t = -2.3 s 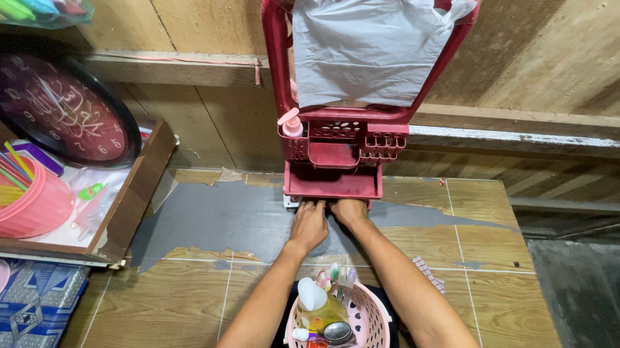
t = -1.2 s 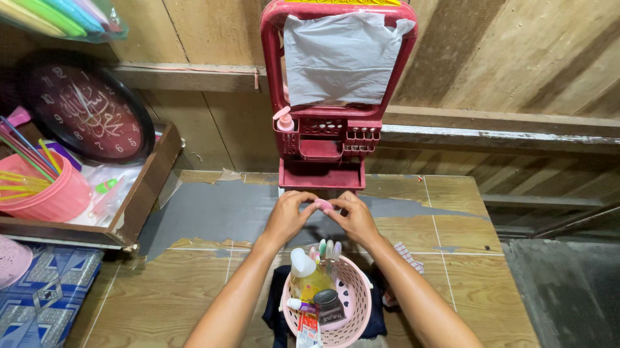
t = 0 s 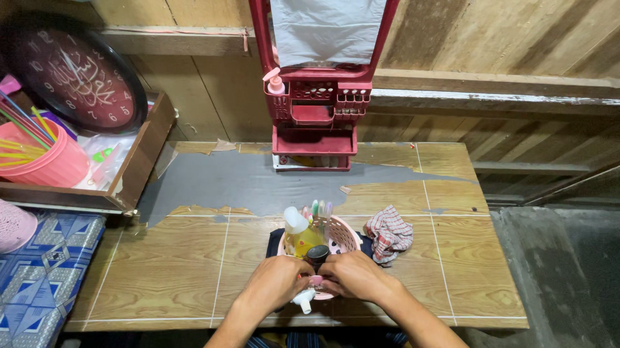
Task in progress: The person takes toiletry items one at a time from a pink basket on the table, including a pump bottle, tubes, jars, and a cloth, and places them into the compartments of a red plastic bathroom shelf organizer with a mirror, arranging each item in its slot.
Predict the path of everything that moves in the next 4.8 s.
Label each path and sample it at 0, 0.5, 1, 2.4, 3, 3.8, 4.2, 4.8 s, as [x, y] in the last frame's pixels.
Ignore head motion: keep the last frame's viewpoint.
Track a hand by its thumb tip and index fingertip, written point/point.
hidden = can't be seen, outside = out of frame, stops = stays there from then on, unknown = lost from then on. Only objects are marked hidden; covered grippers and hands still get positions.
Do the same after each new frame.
small pink soap piece: [316, 281] [322, 279] [329, 278] stops
small white soap piece: hidden hidden hidden hidden [325, 166] [331, 168] [341, 193] [330, 270]
left hand: [312, 283]/[309, 275] [314, 270]/[314, 259] [276, 189]/[278, 186] [317, 169]/[315, 159] [318, 169]/[320, 157] [325, 168]/[327, 162] [336, 204]/[332, 193] [322, 280]/[319, 270]
right hand: [325, 285]/[325, 276] [324, 280]/[323, 271] [348, 199]/[346, 192] [319, 162]/[323, 152] [319, 160]/[320, 147] [331, 169]/[330, 162] [344, 197]/[341, 189] [333, 277]/[330, 265]

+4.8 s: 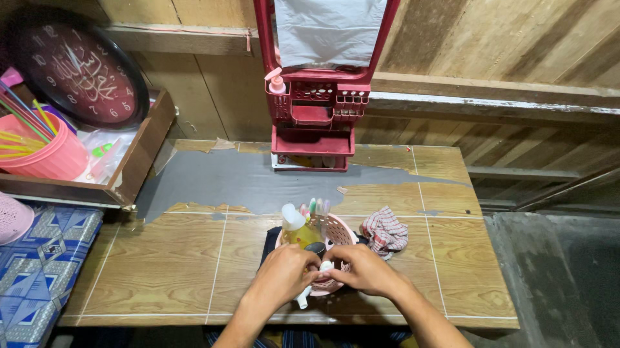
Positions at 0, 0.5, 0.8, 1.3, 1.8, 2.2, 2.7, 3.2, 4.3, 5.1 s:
small white soap piece: [325, 268] [319, 278] stops
thin cream soap sliver: hidden hidden hidden hidden hidden hidden hidden hidden [328, 168] [324, 254]
left hand: [319, 275]/[316, 266] [317, 276]/[314, 270] [318, 269]/[316, 265] [276, 201]/[279, 202] [303, 178]/[303, 177] [317, 172]/[318, 161] [319, 169]/[317, 159] [318, 164]/[314, 160] [322, 168]/[323, 166] [320, 259]/[313, 256]
right hand: [329, 273]/[326, 262] [325, 283]/[325, 271] [323, 277]/[320, 266] [347, 208]/[345, 204] [336, 176]/[336, 162] [330, 162]/[335, 161] [321, 159]/[329, 159] [323, 158]/[327, 153] [332, 166]/[333, 157] [328, 254]/[324, 245]

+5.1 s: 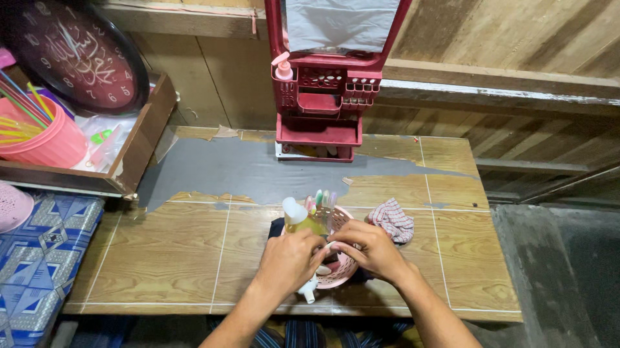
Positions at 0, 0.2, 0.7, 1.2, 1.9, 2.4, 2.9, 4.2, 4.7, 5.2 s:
thin cream soap sliver: [329, 246] [329, 256] [327, 262] [333, 262] stops
left hand: [328, 254]/[320, 250] [326, 261]/[321, 259] [322, 263]/[320, 258] [274, 216]/[277, 221] [318, 161]/[320, 151] [317, 147]/[317, 147] [323, 142]/[322, 141] [330, 146]/[331, 144] [326, 150]/[326, 142] [323, 163]/[327, 154]
right hand: [336, 248]/[332, 239] [336, 259]/[333, 251] [336, 265]/[334, 257] [357, 214]/[353, 208] [337, 157]/[337, 147] [331, 147]/[331, 139] [329, 148]/[330, 140] [331, 148]/[337, 143] [330, 153]/[328, 150] [331, 173]/[328, 167]

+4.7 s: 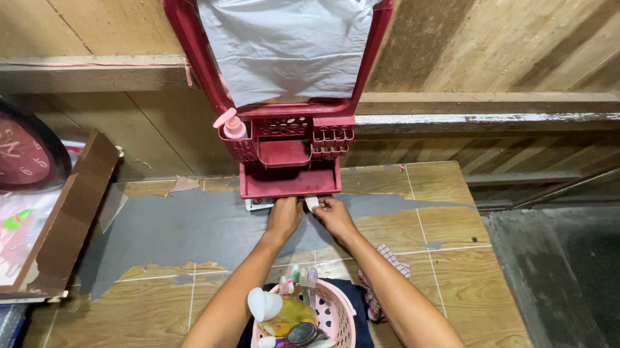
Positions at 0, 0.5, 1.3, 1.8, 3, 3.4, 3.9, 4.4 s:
white oval soap pieces: [312, 203] [311, 220] [318, 254] [319, 333] outside stops
left hand: [302, 199]/[302, 189] [299, 221]/[302, 211] [310, 269]/[307, 253] outside/[314, 341] [218, 297]/[225, 294] [274, 238]/[275, 237] [305, 207]/[301, 198] [306, 202]/[301, 195]
right hand: [307, 203]/[305, 198] [310, 230]/[306, 222] [333, 271]/[321, 264] outside/[325, 341] [351, 291]/[348, 280] [333, 230]/[332, 217] [322, 201]/[329, 199] [318, 196]/[321, 195]

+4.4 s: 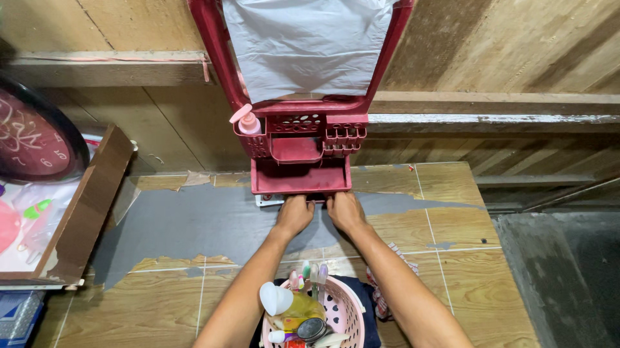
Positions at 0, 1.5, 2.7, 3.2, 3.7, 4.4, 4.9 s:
long pink soap bar: hidden [318, 200] [304, 274] outside outside outside outside
left hand: [316, 199]/[311, 192] [311, 207]/[310, 195] [280, 300]/[279, 279] outside outside [233, 260]/[235, 258] [255, 198]/[248, 193]
right hand: [327, 194]/[330, 192] [314, 203]/[314, 193] [329, 293]/[324, 278] outside outside [338, 249]/[333, 236] [300, 223]/[293, 201]

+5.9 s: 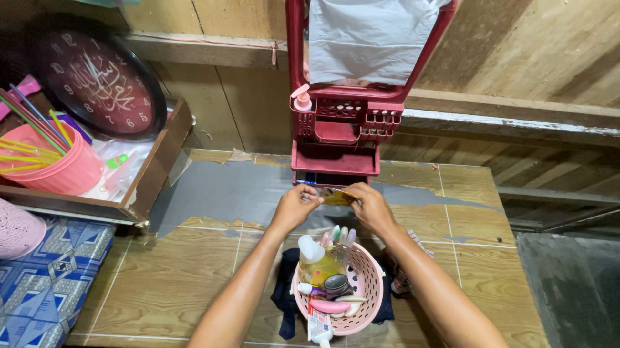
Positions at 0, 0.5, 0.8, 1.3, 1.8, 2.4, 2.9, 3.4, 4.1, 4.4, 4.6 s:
yellow and white sachet: [332, 196] [366, 218] [372, 256] [365, 268] [358, 273] stops
left hand: [325, 197]/[317, 191] [338, 216]/[337, 207] [356, 240]/[355, 229] [363, 247]/[366, 243] [357, 249]/[361, 244] [300, 207]/[300, 202] [301, 183]/[295, 169] [303, 181]/[299, 173] [298, 180]/[297, 171] [299, 180]/[295, 173] [304, 182]/[301, 180]
right hand: [351, 201]/[343, 190] [378, 221]/[372, 212] [382, 263]/[382, 256] [366, 273]/[377, 274] [371, 275]/[373, 268] [366, 219]/[362, 213] [317, 184]/[317, 171] [312, 172]/[310, 180] [305, 174]/[311, 186] [306, 177]/[311, 189] [306, 179]/[305, 183]

